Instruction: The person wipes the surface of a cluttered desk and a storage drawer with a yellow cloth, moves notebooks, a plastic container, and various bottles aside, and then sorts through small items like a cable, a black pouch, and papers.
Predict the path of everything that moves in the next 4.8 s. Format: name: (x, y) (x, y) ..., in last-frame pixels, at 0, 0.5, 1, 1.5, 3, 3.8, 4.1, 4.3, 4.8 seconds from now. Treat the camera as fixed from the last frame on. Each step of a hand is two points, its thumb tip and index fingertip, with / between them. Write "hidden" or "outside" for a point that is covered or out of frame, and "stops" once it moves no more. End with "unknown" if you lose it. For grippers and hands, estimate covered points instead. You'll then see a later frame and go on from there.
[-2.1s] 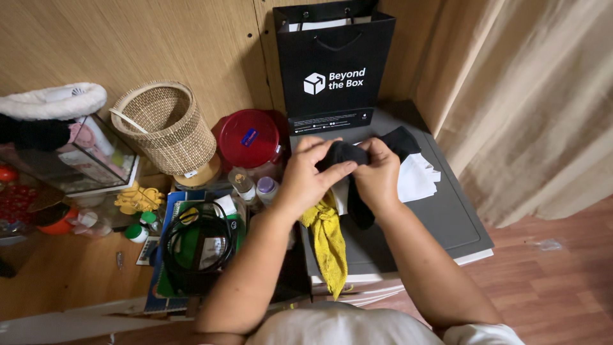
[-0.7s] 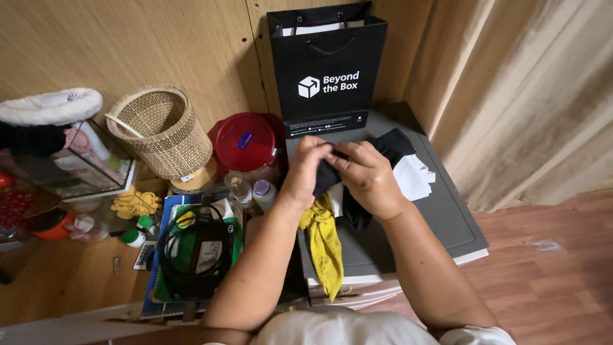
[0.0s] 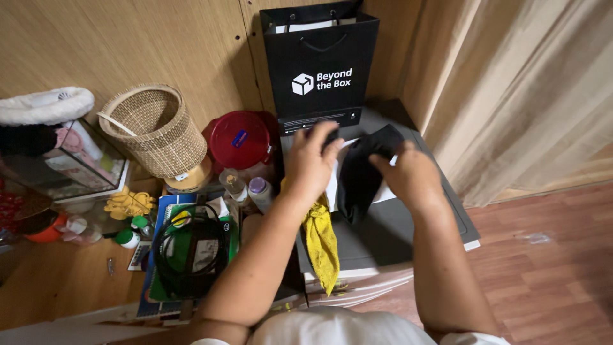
black socks: (362, 168) (369, 161) (306, 124) (310, 131) (396, 186) stops
yellow cloth: (321, 240) (321, 240) (321, 240) (321, 240) (317, 226) (300, 141) (327, 153) (334, 150) (320, 177)
black "Beyond the Box" paper bag: (320, 70) (320, 70) (320, 70) (320, 70) (320, 70) (339, 62) (356, 54) (359, 56) (330, 69)
folded white tote bag: (381, 182) (381, 182) (370, 171) (368, 167) (375, 203) stops
left hand: (341, 143)/(333, 125) (369, 170)/(365, 143) (298, 125)/(290, 111) (307, 137)/(293, 116) (308, 189)/(311, 169) (315, 154)/(291, 135) (339, 147)/(339, 140) (334, 168)/(350, 152) (313, 145)/(290, 139)
right hand: (379, 162)/(400, 152) (385, 159)/(384, 139) (354, 210)/(337, 162) (364, 191)/(348, 164) (373, 70)/(392, 13) (389, 46)/(400, 37) (422, 38)/(438, 31) (414, 43)/(429, 34) (380, 57)/(394, 56)

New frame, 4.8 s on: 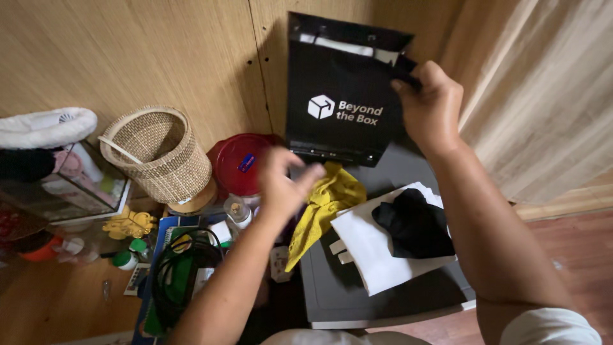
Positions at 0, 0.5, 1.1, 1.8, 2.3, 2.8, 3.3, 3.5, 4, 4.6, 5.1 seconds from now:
yellow cloth: (324, 203) (324, 203) (322, 209) (355, 165) (396, 132) (398, 140) (349, 131) (326, 141) (386, 132) (389, 139) (323, 134)
black "Beyond the Box" paper bag: (345, 94) (329, 114) (256, 109) (268, 107) (261, 115) (252, 114) (251, 113) (249, 113) (250, 114) (240, 111) (220, 117)
left hand: (321, 169)/(297, 161) (302, 125)/(276, 99) (221, 119)/(207, 116) (229, 132)/(216, 128) (229, 139)/(216, 137) (219, 142)/(208, 143) (218, 144)/(205, 145) (215, 145)/(204, 147) (216, 144)/(205, 147) (204, 146)/(194, 150) (187, 155)/(174, 157)
right hand: (397, 82)/(414, 82) (384, 92)/(396, 80) (338, 216)/(325, 187) (340, 207)/(327, 192) (378, 166)/(375, 145) (398, 169)/(389, 154) (334, 168)/(326, 143) (317, 182)/(304, 162) (380, 159)/(374, 139) (394, 174)/(383, 161) (306, 175)/(295, 151)

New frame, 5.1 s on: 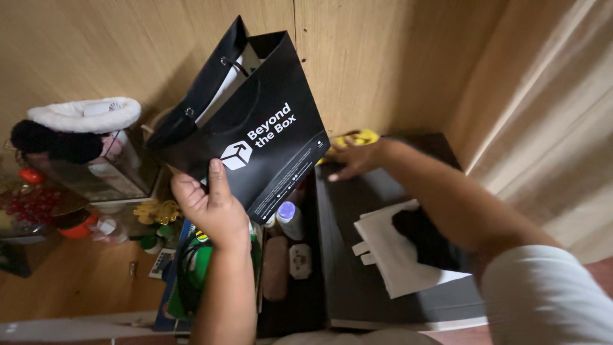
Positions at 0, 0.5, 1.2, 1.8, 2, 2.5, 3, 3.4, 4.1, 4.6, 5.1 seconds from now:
yellow cloth: (351, 143) (337, 158) (373, 160) (387, 144) (395, 150) (424, 145) (411, 164) (378, 189) (362, 189) (321, 183) (327, 227)
black "Beyond the Box" paper bag: (249, 127) (248, 127) (251, 128) (266, 121) (292, 114) (365, 99) (374, 97) (377, 118) stops
left hand: (215, 164)/(203, 165) (215, 164)/(204, 168) (223, 163)/(214, 167) (233, 151)/(223, 156) (259, 136)/(248, 140) (329, 101)/(317, 104) (340, 95)/(321, 90) (335, 126)/(291, 98) (337, 143)/(320, 133) (316, 153)/(296, 136) (331, 231)/(320, 197)
right hand: (331, 185)/(321, 159) (342, 203)/(324, 178) (388, 209)/(367, 188) (381, 190)/(372, 159) (397, 191)/(384, 170) (411, 175)/(413, 156) (398, 187)/(395, 177) (365, 182)/(357, 182) (378, 183)/(356, 166) (383, 204)/(379, 175) (371, 328)/(376, 243)

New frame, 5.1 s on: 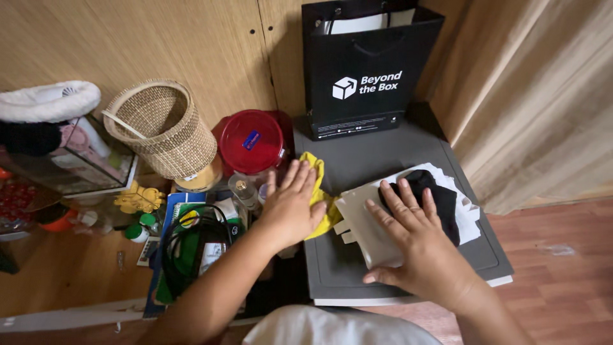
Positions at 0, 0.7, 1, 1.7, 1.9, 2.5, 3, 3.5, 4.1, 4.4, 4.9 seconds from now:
black socks: (427, 201) (427, 201) (427, 201) (423, 192) (420, 189) (426, 186) (448, 247) (452, 256) (452, 247) (452, 249) (446, 247)
yellow cloth: (317, 195) (324, 201) (320, 202) (331, 279) (337, 305) (349, 292) (374, 191) (443, 154) (482, 187) (444, 153) (358, 187)
folded white tote bag: (402, 216) (402, 216) (402, 216) (401, 206) (398, 204) (407, 205) (424, 267) (423, 276) (420, 267) stops
left hand: (322, 198)/(309, 166) (318, 193)/(312, 166) (314, 179)/(310, 156) (335, 222)/(328, 195) (345, 260)/(329, 213) (335, 250)/(346, 233) (359, 188)/(360, 157) (419, 167)/(420, 136) (432, 201)/(456, 189) (411, 163)/(431, 150) (338, 195)/(347, 170)
right hand: (366, 282)/(368, 202) (363, 273)/(372, 221) (359, 287)/(372, 227) (396, 233)/(388, 200) (391, 237)/(385, 197) (418, 220)/(401, 199) (436, 290)/(409, 259) (432, 305)/(408, 267) stops

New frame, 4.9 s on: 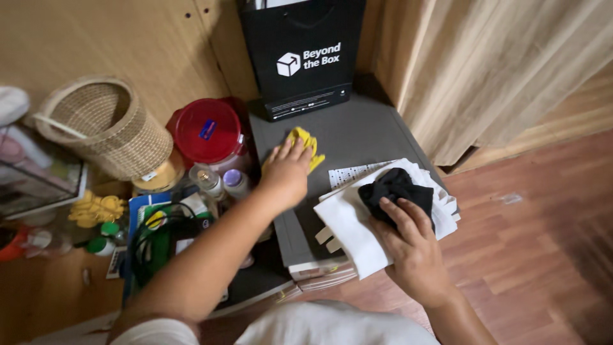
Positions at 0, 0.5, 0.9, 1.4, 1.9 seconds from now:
black socks: (397, 196) (402, 197) (405, 194) (405, 194) (411, 189)
yellow cloth: (305, 148) (286, 192) (286, 192) (286, 192) (296, 190)
printed paper sheet: (352, 174) (352, 174) (366, 169) (332, 126) (327, 128)
left hand: (303, 170)/(309, 145) (328, 170)/(330, 151) (348, 180)/(343, 164) (312, 110)/(307, 103) (309, 153)/(293, 141)
right hand: (393, 250)/(371, 219) (396, 243)/(377, 215) (393, 242)/(382, 216) (393, 243)/(383, 216) (387, 234)/(388, 208)

